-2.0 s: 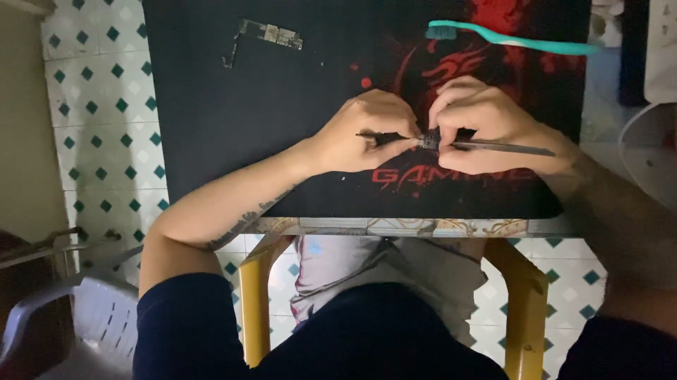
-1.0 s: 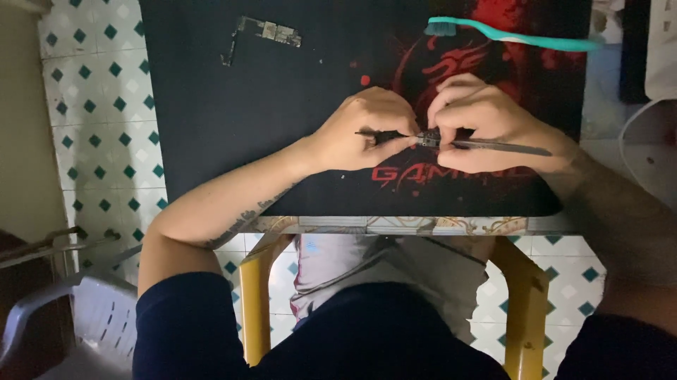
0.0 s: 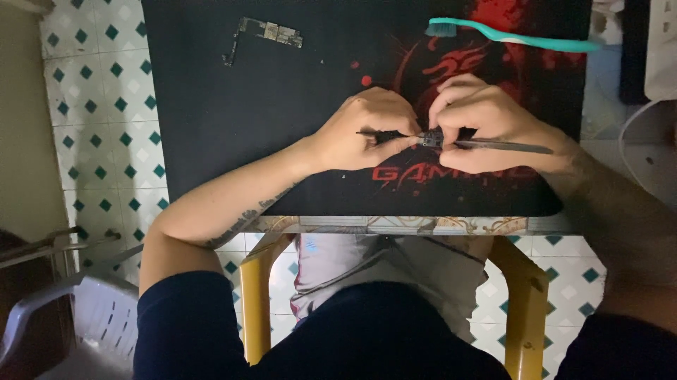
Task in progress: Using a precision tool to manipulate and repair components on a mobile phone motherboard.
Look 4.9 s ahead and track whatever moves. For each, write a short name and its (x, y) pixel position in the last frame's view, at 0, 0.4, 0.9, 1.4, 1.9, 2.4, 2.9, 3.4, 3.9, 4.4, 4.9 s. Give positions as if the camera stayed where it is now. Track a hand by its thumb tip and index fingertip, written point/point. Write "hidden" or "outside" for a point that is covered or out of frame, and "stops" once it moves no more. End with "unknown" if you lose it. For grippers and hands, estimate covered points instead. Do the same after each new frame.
right hand: (442, 151)/(460, 143) (444, 140)/(451, 147) stops

